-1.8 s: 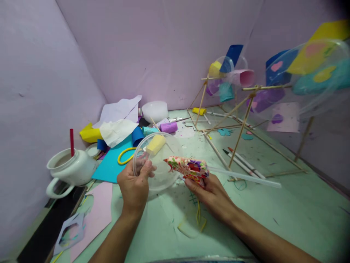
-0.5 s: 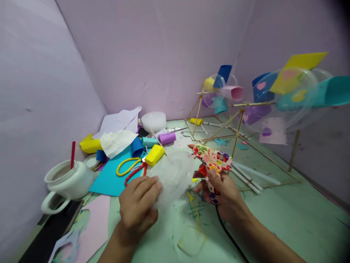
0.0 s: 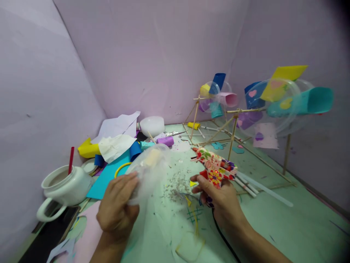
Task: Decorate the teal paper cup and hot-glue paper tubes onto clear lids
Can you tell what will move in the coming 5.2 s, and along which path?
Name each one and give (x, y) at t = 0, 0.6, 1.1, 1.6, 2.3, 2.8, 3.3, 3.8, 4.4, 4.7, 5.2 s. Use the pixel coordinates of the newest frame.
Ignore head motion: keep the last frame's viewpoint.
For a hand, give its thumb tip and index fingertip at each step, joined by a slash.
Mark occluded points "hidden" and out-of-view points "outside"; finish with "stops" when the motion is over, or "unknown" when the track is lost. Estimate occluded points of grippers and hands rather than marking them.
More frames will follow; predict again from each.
floral hot glue gun: (215, 167) (229, 162) (208, 174) (188, 185) (187, 185) (187, 186) (184, 189) (193, 180) (188, 184) stops
clear round plastic lid: (172, 181) (176, 180) (155, 178) (157, 175) (159, 177) (159, 177) (159, 179) (154, 176) (158, 176) stops
clear round plastic lid: (172, 181) (176, 180) (155, 178) (157, 175) (159, 177) (159, 177) (159, 179) (154, 176) (158, 176) stops
right hand: (197, 175)/(196, 179) (200, 173)/(202, 163) unknown

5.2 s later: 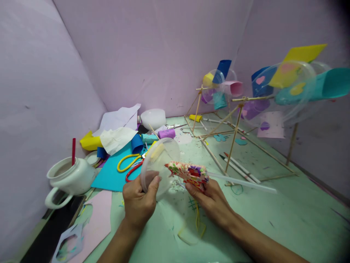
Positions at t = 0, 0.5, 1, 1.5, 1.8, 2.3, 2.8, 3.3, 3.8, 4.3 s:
floral hot glue gun: (190, 173) (190, 174) (190, 174) (188, 174) (188, 173) (188, 170) (188, 169) stops
right hand: (185, 182)/(176, 174) (185, 181)/(178, 183) (186, 182)/(179, 184) (184, 184)/(177, 186) (182, 182)/(187, 199) (187, 175)/(187, 186) (188, 174)/(186, 185) (187, 174)/(185, 183) (185, 174)/(183, 183) (183, 175)/(183, 184)

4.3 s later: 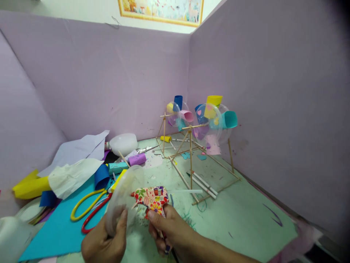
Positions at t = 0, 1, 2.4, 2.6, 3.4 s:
floral hot glue gun: (152, 198) (154, 198) (155, 200) (155, 202) (153, 209)
left hand: (125, 212)/(122, 209) (128, 206)/(124, 202) (126, 208)/(126, 207) (127, 210)/(127, 208) (126, 218)/(126, 213)
right hand: (146, 209)/(151, 219) (147, 215)/(151, 221) (149, 211)/(154, 226) unknown

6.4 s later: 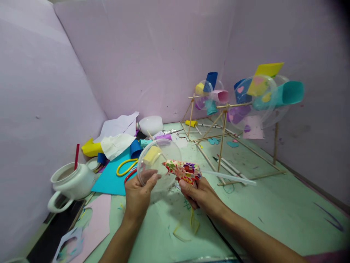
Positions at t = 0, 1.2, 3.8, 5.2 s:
floral hot glue gun: (185, 172) (180, 156) stops
clear round plastic lid: (160, 165) hidden (166, 168) (159, 180)
clear round plastic lid: (160, 165) hidden (166, 168) (159, 180)
right hand: (178, 181)/(176, 187) (181, 149)/(181, 147) (188, 163)/(190, 162) (182, 173)/(184, 170)

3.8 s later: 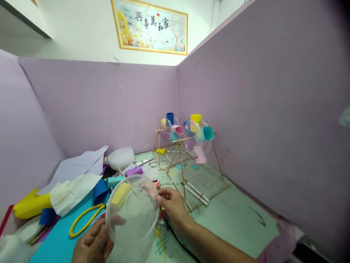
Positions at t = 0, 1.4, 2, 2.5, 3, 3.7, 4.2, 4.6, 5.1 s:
clear round plastic lid: (132, 210) (123, 228) (118, 251) (119, 206) (117, 215) (110, 226) (112, 223) (114, 224) (113, 233)
clear round plastic lid: (132, 210) (123, 228) (118, 251) (120, 205) (118, 215) (112, 225) (114, 223) (116, 223) (115, 233)
left hand: (110, 222)/(115, 219) (92, 217)/(109, 219) (104, 242)/(100, 258) (111, 229)/(113, 236) (120, 245)/(128, 237) (118, 241)/(115, 260) (114, 244)/(112, 262) (115, 243)/outside (109, 246)/outside
right hand: (154, 198)/(156, 196) (148, 212)/(151, 206) (147, 214)/(146, 208) (108, 225)/(120, 186) (111, 231)/(109, 213) (118, 234)/(119, 233) (119, 245)/(121, 241) (118, 248)/(121, 241) (120, 250)/(122, 242)

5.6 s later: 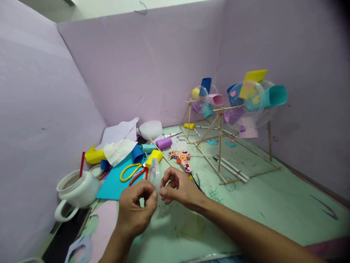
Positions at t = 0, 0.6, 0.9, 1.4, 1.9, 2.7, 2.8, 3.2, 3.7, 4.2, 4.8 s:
clear round plastic lid: (154, 183) (157, 175) (158, 178) (156, 176) (108, 167) (133, 168) (133, 168) (134, 169) (143, 169) (145, 173) (152, 174)
clear round plastic lid: (156, 183) (159, 175) (161, 178) (163, 175) (167, 160) (175, 162) (175, 162) (172, 165) (163, 174) (161, 179) (168, 185)
left hand: (153, 191)/(153, 201) (161, 196)/(161, 200) (157, 195)/(160, 190) (152, 183)/(151, 174) (113, 171)/(106, 169) (130, 170)/(129, 171) (130, 170)/(129, 171) (133, 170)/(130, 171) (138, 169)/(138, 168) (138, 173)/(135, 171) (146, 175)/(140, 173)
right hand: (156, 194)/(166, 184) (165, 190)/(171, 184) (165, 190)/(170, 185) (166, 193)/(171, 187) (183, 165)/(187, 160) (194, 167)/(198, 163) (194, 168)/(198, 164) (192, 171)/(196, 167) (184, 177)/(188, 172) (183, 178)/(186, 178) (194, 163)/(176, 173)

